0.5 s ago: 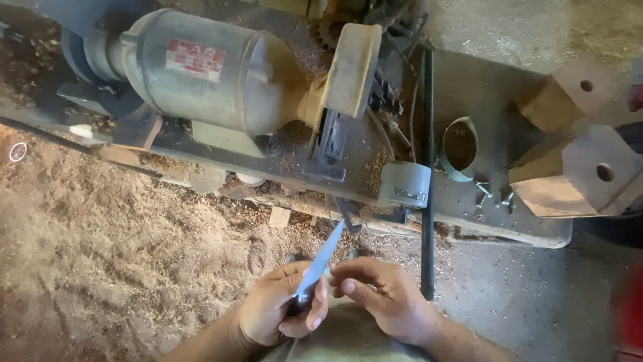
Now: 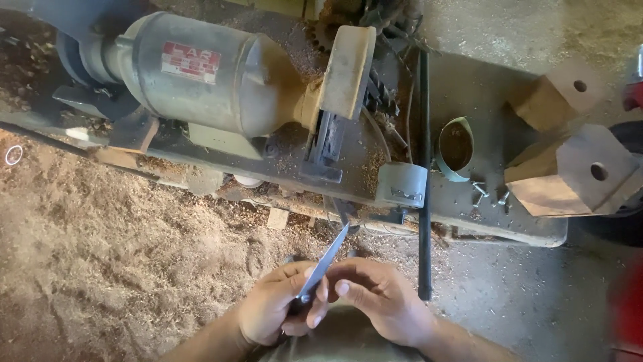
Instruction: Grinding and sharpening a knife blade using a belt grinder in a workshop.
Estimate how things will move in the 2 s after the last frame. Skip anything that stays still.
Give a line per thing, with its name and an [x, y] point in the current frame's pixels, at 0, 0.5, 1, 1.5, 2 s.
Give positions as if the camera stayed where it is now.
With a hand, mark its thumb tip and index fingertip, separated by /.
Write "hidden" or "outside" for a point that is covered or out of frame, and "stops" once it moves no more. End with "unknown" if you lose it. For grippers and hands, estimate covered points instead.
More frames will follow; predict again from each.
knife with steel blade and dark handle: [318, 275] [329, 278] [334, 274] [337, 280] [328, 259]
left hand: [317, 269]/[323, 298] [323, 289]/[324, 289] [325, 287]/[322, 289] [329, 293]/[323, 295] [316, 266]/[318, 279]
right hand: [339, 284]/[318, 286] [334, 280]/[320, 284] [365, 268]/[348, 243] [365, 266]/[354, 238] [430, 243]/[402, 222]

